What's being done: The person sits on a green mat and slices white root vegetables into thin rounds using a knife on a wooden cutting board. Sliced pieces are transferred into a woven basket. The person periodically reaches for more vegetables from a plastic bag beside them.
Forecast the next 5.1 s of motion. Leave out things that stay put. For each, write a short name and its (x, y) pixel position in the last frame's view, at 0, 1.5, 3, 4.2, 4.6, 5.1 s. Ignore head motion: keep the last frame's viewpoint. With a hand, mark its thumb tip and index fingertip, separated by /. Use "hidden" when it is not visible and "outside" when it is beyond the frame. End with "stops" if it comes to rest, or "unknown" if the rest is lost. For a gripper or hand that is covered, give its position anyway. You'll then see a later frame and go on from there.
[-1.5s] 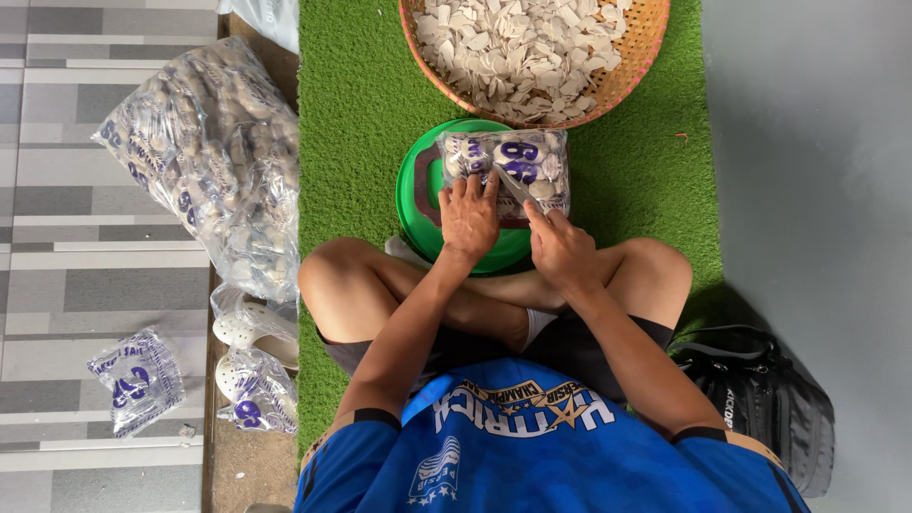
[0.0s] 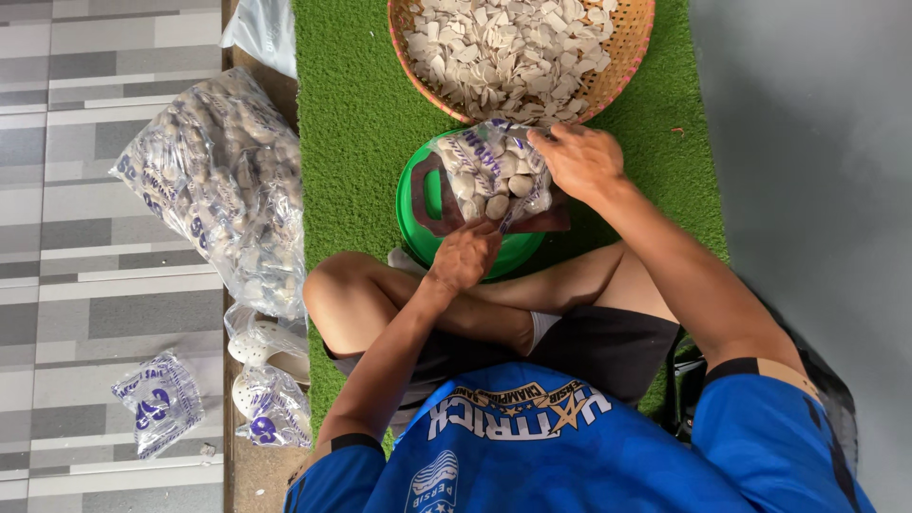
small kitchen knife: hidden (545, 73) (511, 234) (527, 219) (513, 224) (515, 217)
small clear printed bag of white vegetables: (494, 171) (498, 68) (491, 89) stops
left hand: (500, 243)/(495, 246) (442, 59)/(438, 53) (493, 214)/(482, 200) (495, 217)/(486, 191) (493, 214)/(488, 203) (502, 218)/(489, 202)
right hand: (549, 155)/(532, 134) (539, 101)/(542, 110) (522, 261)/(517, 243) (531, 250)/(530, 233) (523, 252)/(521, 235) (523, 246)/(522, 228)

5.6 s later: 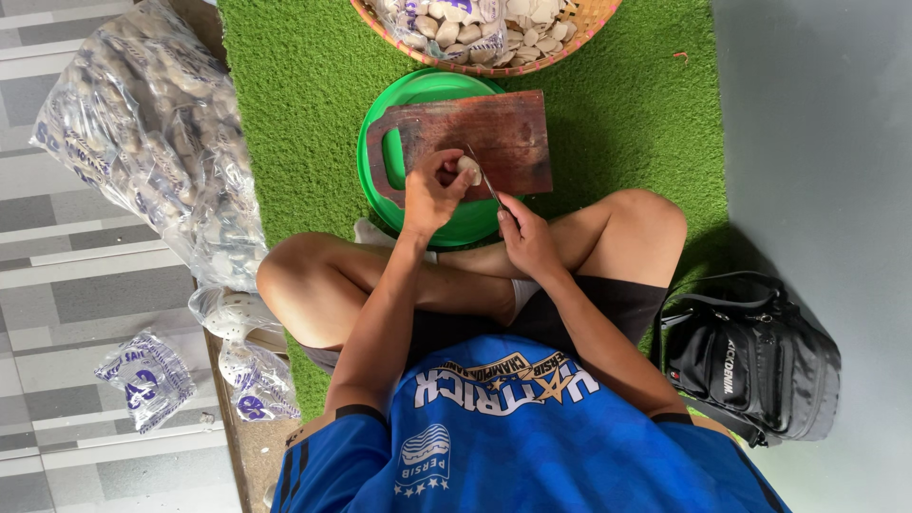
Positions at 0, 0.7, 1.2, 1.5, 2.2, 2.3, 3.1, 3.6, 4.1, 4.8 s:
small kitchen knife: (487, 182) (488, 194) (483, 183) (483, 175) (475, 163) (477, 170) (478, 180) (467, 165) (475, 184) (473, 184)
right hand: (498, 214)/(494, 192) (502, 227)/(497, 208) (496, 214)/(488, 198) (496, 205)/(491, 187) (489, 194)/(484, 177) (493, 201)/(489, 184) (494, 212)/(487, 194) (483, 193)/(480, 177) (489, 215)/(484, 197) (487, 212)/(481, 195)

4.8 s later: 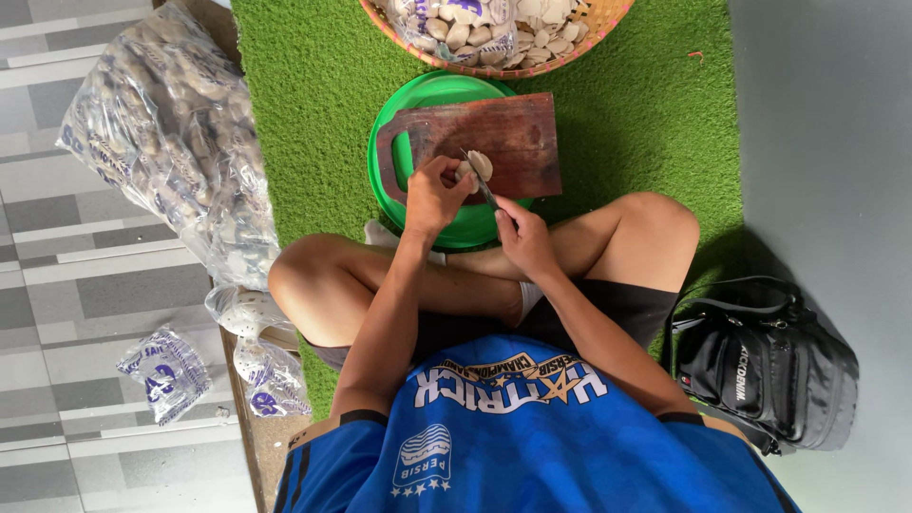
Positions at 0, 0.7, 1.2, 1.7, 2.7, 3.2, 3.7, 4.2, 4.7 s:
small kitchen knife: (482, 185) (489, 194) (487, 192) (492, 181) (494, 190) (484, 169) (480, 165) (487, 183) (498, 198)
right hand: (496, 213)/(490, 196) (505, 227)/(500, 211) (498, 216)/(491, 203) (508, 210)/(505, 192) (512, 221)/(509, 202) (502, 198)/(498, 180) (496, 191)/(492, 175) (505, 210)/(500, 193) (518, 223)/(512, 206)

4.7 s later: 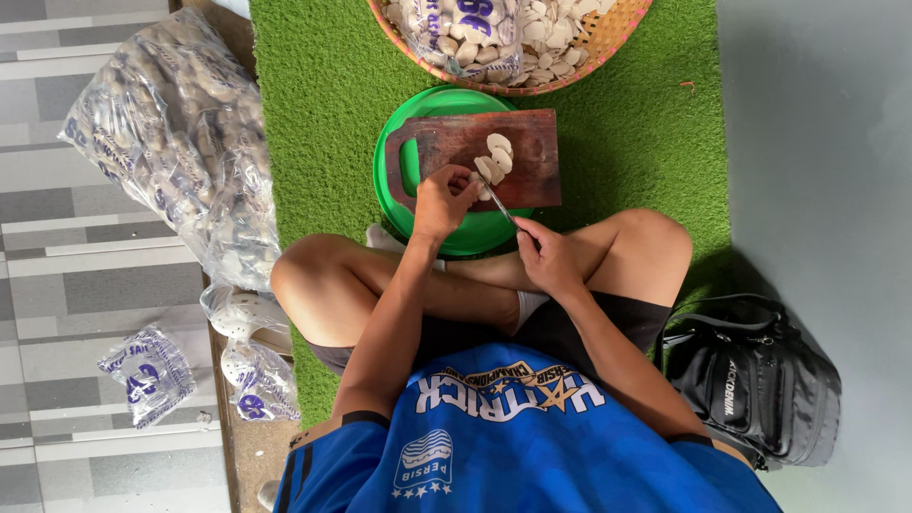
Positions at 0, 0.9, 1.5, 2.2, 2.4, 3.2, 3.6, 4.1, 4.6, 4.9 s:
small kitchen knife: (500, 205) (490, 188) (497, 199) (505, 206) (502, 205) (499, 200) (496, 199) (498, 205) (505, 205) (492, 185)
right hand: (518, 231)/(513, 215) (505, 211)/(501, 197) (512, 224)/(507, 213) (520, 233)/(517, 219) (518, 231)/(514, 218) (515, 229)/(511, 215) (511, 224)/(507, 214) (514, 231)/(510, 221) (519, 234)/(514, 224) (507, 212)/(504, 201)

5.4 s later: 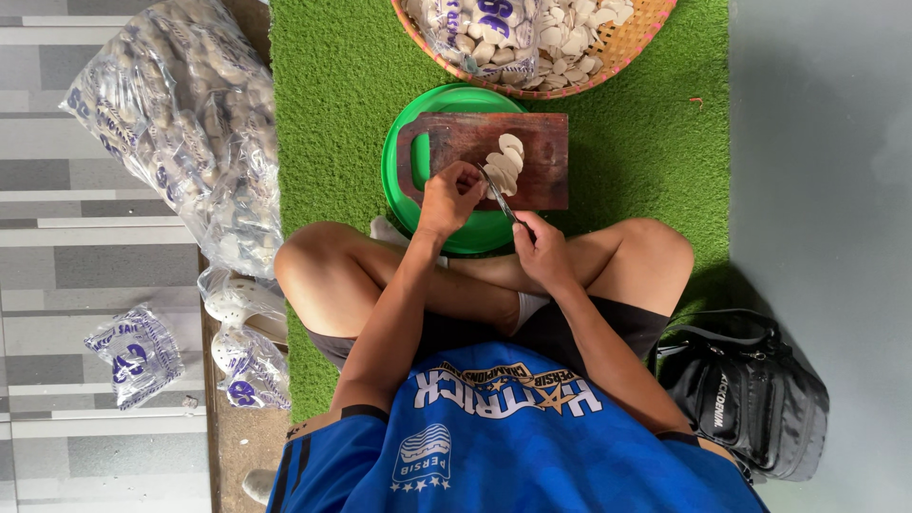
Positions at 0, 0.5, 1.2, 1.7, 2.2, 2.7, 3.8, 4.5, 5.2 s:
small kitchen knife: (502, 200) (491, 184) (509, 213) (501, 203) (498, 189) (496, 187) (508, 206) (501, 202) (494, 194)
right hand: (514, 225)/(509, 214) (504, 207)/(503, 200) (522, 240)/(516, 231) (513, 225)/(509, 220) (512, 218)/(509, 206) (508, 214)/(504, 205) (520, 235)/(517, 225) (513, 227)/(508, 221) (506, 217)/(504, 212)

